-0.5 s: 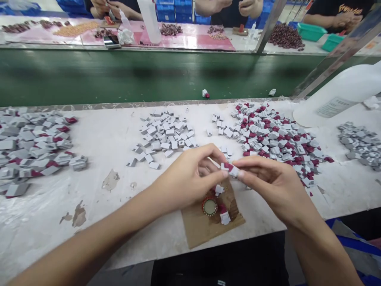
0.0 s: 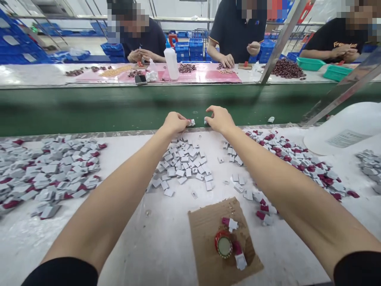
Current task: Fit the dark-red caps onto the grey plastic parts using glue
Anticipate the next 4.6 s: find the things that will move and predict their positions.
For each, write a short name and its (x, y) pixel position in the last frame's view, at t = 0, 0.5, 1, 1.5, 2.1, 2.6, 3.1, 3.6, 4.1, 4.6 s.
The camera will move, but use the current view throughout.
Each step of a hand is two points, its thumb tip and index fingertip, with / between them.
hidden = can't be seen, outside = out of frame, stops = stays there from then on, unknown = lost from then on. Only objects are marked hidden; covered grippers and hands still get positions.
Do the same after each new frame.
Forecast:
grey plastic part with dark-red cap: (192, 122) (169, 121) stops
grey plastic part with dark-red cap: (207, 122) (220, 128) (256, 196) (247, 253) (249, 257) (275, 228) (255, 216) (189, 117) (178, 122) (178, 122)
grey plastic part with dark-red cap: (271, 120) (271, 120) (271, 120) (271, 120) (271, 120) (271, 120) (271, 120) (254, 129) (242, 135) (257, 236)
small grey plastic piece: hidden hidden hidden (226, 147) (227, 158) (252, 195) (243, 199) hidden hidden hidden
left hand: (191, 121)/(187, 124) (199, 139)/(202, 135) (224, 147)/(225, 148) (218, 155)/(225, 147) (228, 162)/(228, 154) (259, 206)/(259, 197) (256, 211)/(254, 203) (189, 121)/(188, 120) (217, 135)/(220, 127) (230, 149)/(231, 148)
right hand: (205, 120)/(205, 115) (220, 127)/(220, 126) (260, 194)/(259, 187) (253, 245)/(250, 240) (252, 248)/(250, 247) (276, 206)/(276, 199) (258, 206)/(256, 201) (199, 120)/(203, 118) (233, 139)/(237, 131) (265, 236)/(254, 229)

